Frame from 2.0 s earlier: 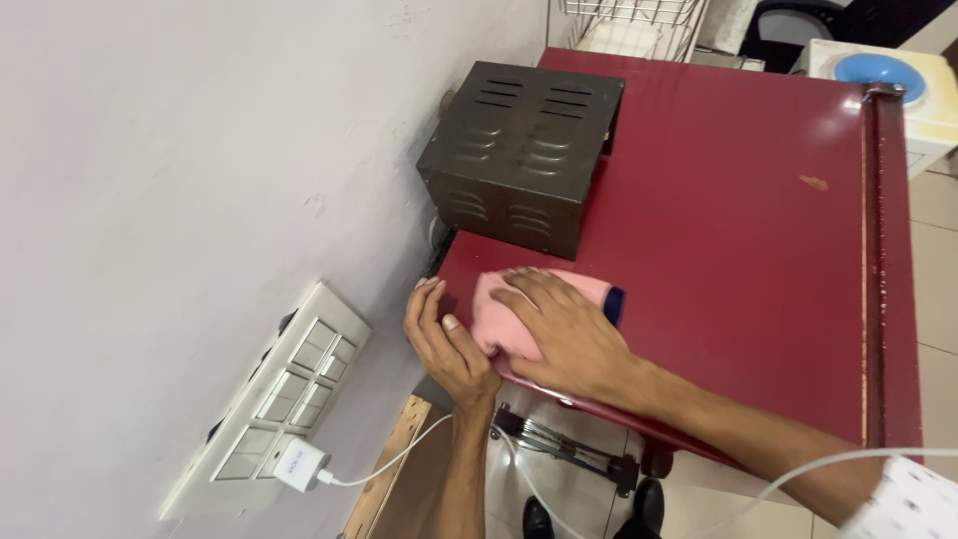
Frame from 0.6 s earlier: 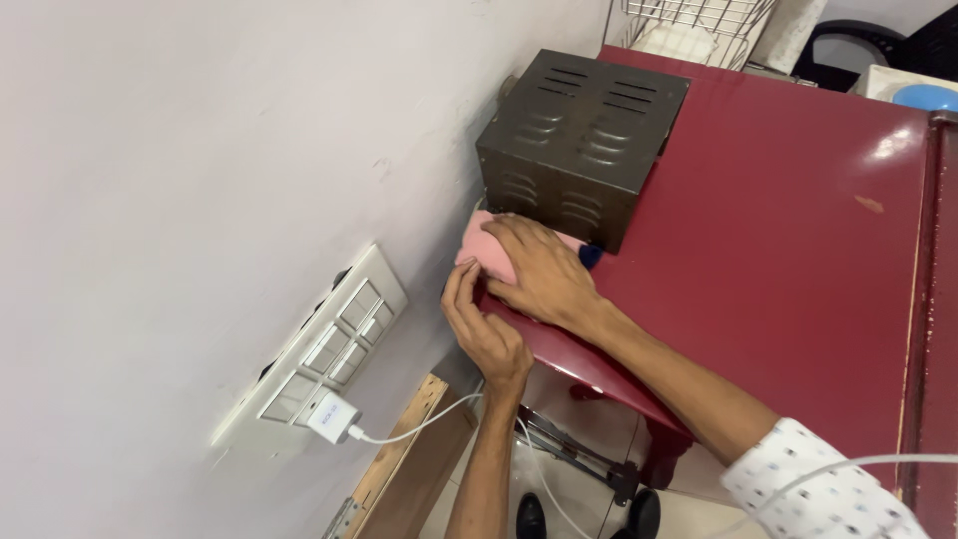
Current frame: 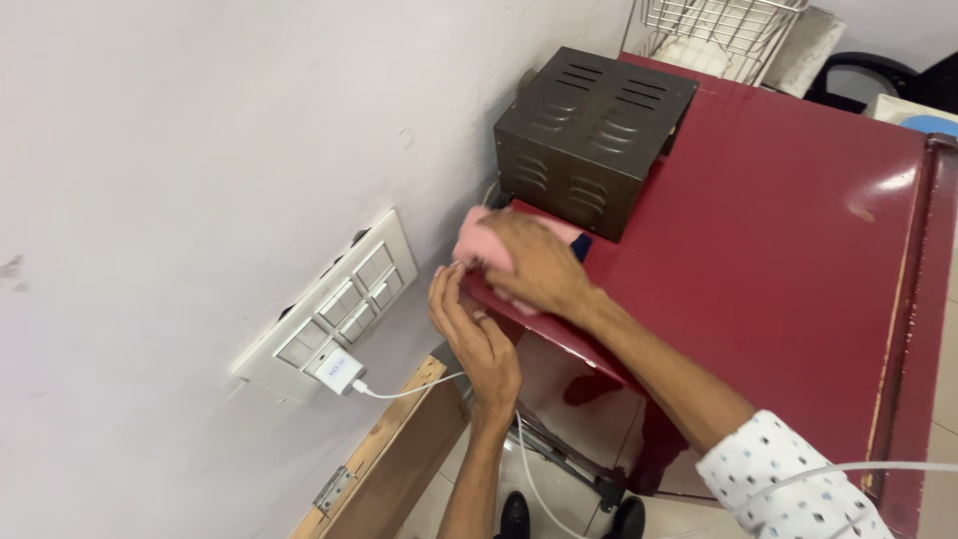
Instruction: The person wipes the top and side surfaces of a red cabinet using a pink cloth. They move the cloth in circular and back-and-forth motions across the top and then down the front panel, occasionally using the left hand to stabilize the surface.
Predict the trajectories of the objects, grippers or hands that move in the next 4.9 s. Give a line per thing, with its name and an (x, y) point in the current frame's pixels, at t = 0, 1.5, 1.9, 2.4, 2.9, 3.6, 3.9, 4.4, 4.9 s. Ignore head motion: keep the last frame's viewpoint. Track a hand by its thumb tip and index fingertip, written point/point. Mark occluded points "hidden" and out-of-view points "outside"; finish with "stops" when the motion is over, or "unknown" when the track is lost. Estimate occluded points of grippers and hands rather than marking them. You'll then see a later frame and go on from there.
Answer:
pink cloth with navy trim: (509, 250) (530, 253) (562, 264) (758, 331) (701, 276) (753, 143) (750, 200) (716, 361) (770, 221)
left hand: (479, 316)/(460, 268) (509, 281)/(466, 249) (520, 278)/(502, 240) (668, 343)/(699, 306) (624, 291)/(627, 262) (619, 287)/(625, 267) (621, 282)/(622, 257) (632, 280)/(631, 259) (660, 313)/(652, 277)
right hand: (488, 275)/(486, 217) (518, 268)/(506, 220) (545, 282)/(546, 223) (715, 346)/(741, 280) (671, 309)/(674, 248) (714, 147)/(734, 108) (712, 215)/(736, 168) (693, 410)/(692, 334) (735, 234)/(759, 182)

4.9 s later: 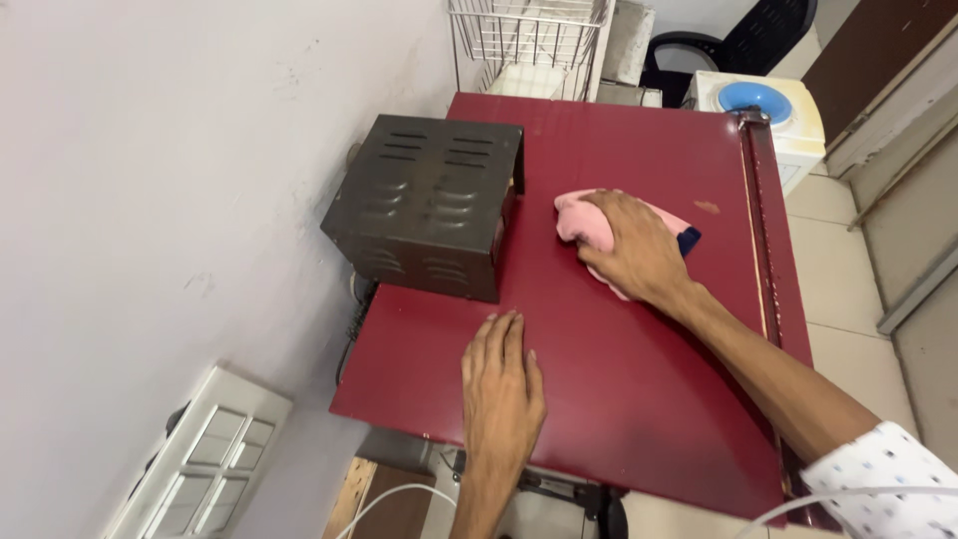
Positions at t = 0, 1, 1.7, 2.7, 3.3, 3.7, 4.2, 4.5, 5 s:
pink cloth with navy trim: (611, 232) (511, 123) (557, 99) (638, 299) (644, 295) (620, 178) (524, 107) (528, 90) (713, 126)
left hand: (530, 355)/(514, 317) (530, 363)/(519, 327) (504, 367)/(511, 348) (548, 346)/(546, 302) (559, 346)/(553, 306) (573, 354)/(550, 305) (587, 365)/(556, 317) stops
right hand: (585, 251)/(592, 195) (487, 163)/(470, 127) (529, 112)/(532, 67) (602, 338)/(612, 272) (607, 324)/(624, 264) (579, 193)/(600, 157) (491, 127)/(500, 88) (498, 111)/(508, 75) (665, 137)/(687, 100)

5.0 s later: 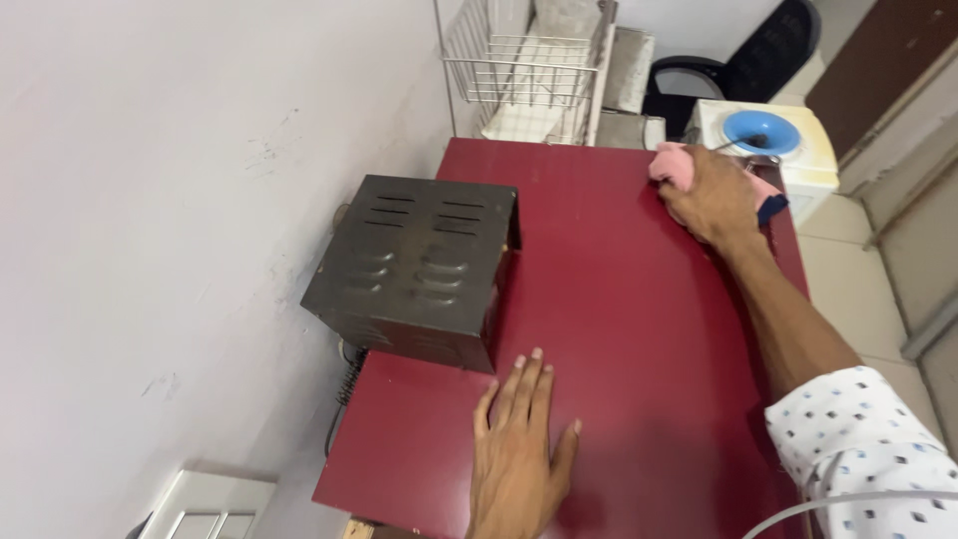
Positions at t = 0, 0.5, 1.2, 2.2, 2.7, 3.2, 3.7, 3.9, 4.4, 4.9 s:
pink cloth with navy trim: (707, 181) (643, 377) (688, 209) (653, 435) (667, 215) (582, 284) (619, 438) (688, 342) (566, 358) (517, 435)
left hand: (572, 428)/(544, 370) (549, 415)/(534, 358) (548, 414)/(542, 371) (525, 425)/(520, 372) (515, 424)/(498, 375) (494, 420)/(474, 368) (479, 429)/(463, 381) (458, 437)/(449, 389) (441, 441)/(439, 398) (404, 466)/(389, 420)
right hand: (659, 190)/(680, 154) (627, 431)/(612, 354) (644, 216)/(661, 174) (639, 495)/(617, 410) (624, 219)/(642, 177) (550, 315)/(552, 260) (614, 504)/(579, 423) (659, 377)/(656, 308) (540, 399)/(534, 333) (494, 492)/(476, 414)

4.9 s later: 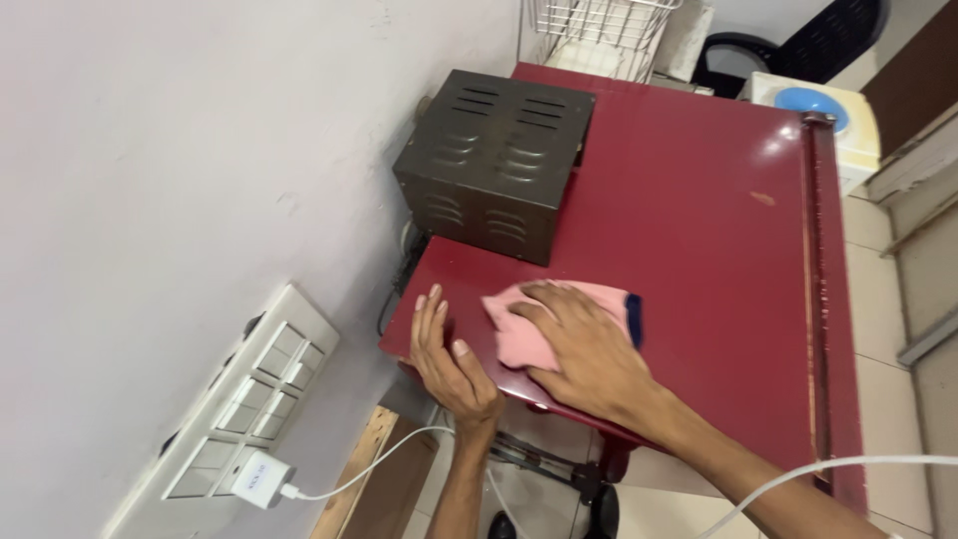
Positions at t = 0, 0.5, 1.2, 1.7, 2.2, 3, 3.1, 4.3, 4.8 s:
pink cloth with navy trim: (554, 323) (476, 287) (432, 271) (464, 355) (556, 340) (523, 314) (534, 317) (536, 328) (502, 290)
left hand: (456, 337)/(442, 301) (434, 334)/(417, 294) (436, 342)/(404, 300) (373, 369)/(374, 328) (463, 314)/(459, 286) (473, 335)/(465, 296) (481, 336)/(475, 299) (470, 326)/(473, 297) (473, 308)/(454, 271)
right hand: (530, 371)/(518, 303) (445, 325)/(449, 260) (402, 302)/(401, 242) (480, 420)/(427, 361) (548, 381)/(529, 317) (506, 346)/(483, 286) (513, 361)/(493, 288) (513, 371)/(505, 300) (478, 327)/(472, 265)

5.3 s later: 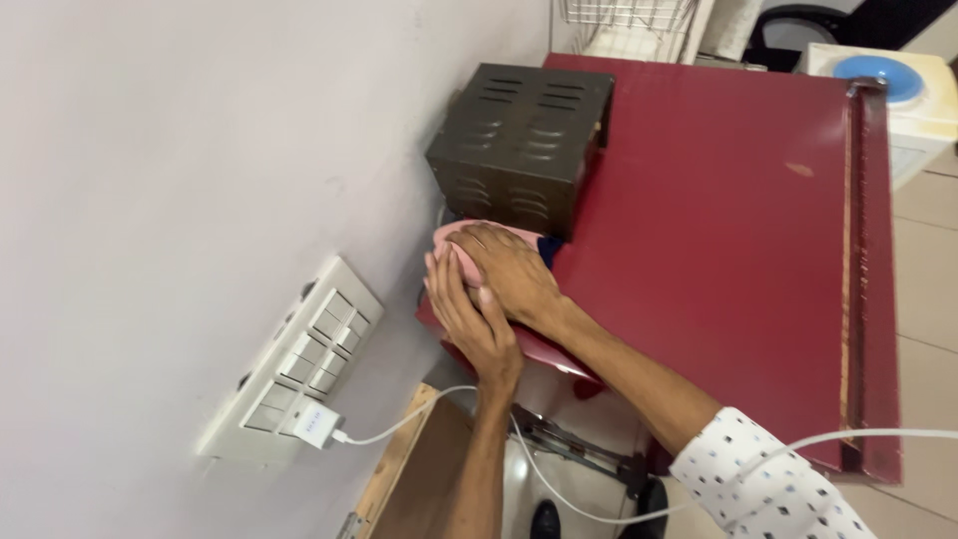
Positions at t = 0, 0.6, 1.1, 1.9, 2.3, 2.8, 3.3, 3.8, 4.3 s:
pink cloth with navy trim: (486, 252) (779, 243) (686, 337) (813, 126) (799, 73) (795, 134) (820, 296) (811, 398) (807, 216)
left hand: (483, 287)/(452, 252) (644, 302)/(617, 262) (616, 291)/(603, 261) (617, 323)/(602, 292) (610, 322)/(601, 296) (606, 308)/(592, 281) (617, 306)/(595, 273) (625, 310)/(603, 277) (626, 321)/(603, 288)
right hand: (458, 279)/(450, 235) (720, 265)/(747, 221) (645, 384)/(650, 309) (798, 143)/(835, 96) (780, 94)/(814, 44) (773, 155)/(807, 109) (793, 313)/(851, 272) (769, 411)/(833, 370) (765, 208)/(819, 176)

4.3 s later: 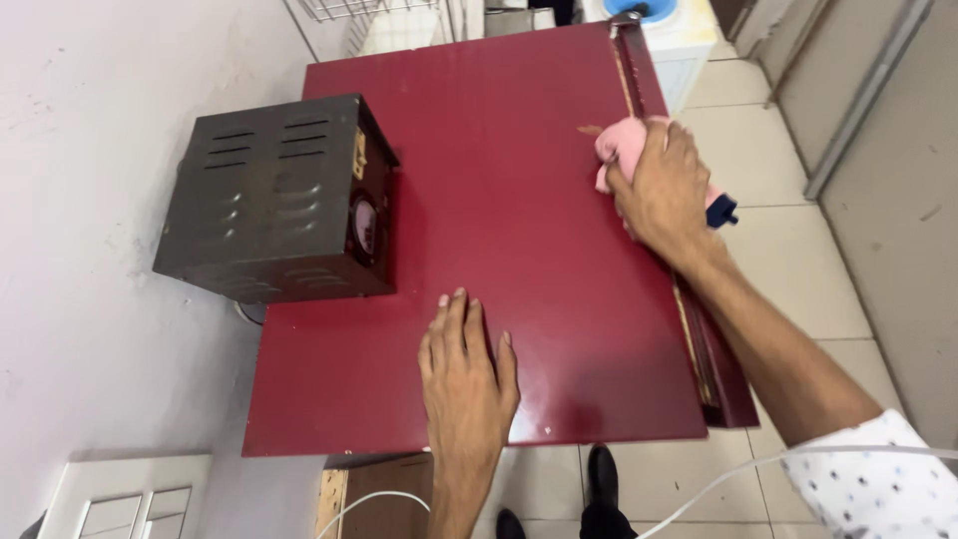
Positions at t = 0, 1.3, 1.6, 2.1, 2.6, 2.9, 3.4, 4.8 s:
pink cloth with navy trim: (650, 168) (508, 179) (563, 334) (659, 271) (500, 246) (481, 326) (433, 317) (547, 419)
left hand: (501, 336)/(469, 305) (471, 327)/(446, 280) (481, 361)/(432, 303) (496, 403)/(460, 348) (502, 436)/(467, 379) (417, 454)/(357, 409) (413, 460)/(365, 402) (469, 428)/(425, 406)
right hand: (610, 169)/(650, 124) (472, 219)/(471, 170) (518, 376)/(522, 297) (612, 278)/(644, 217) (451, 269)/(479, 206) (451, 384)/(441, 307) (387, 363)/(396, 285) (506, 422)/(489, 418)

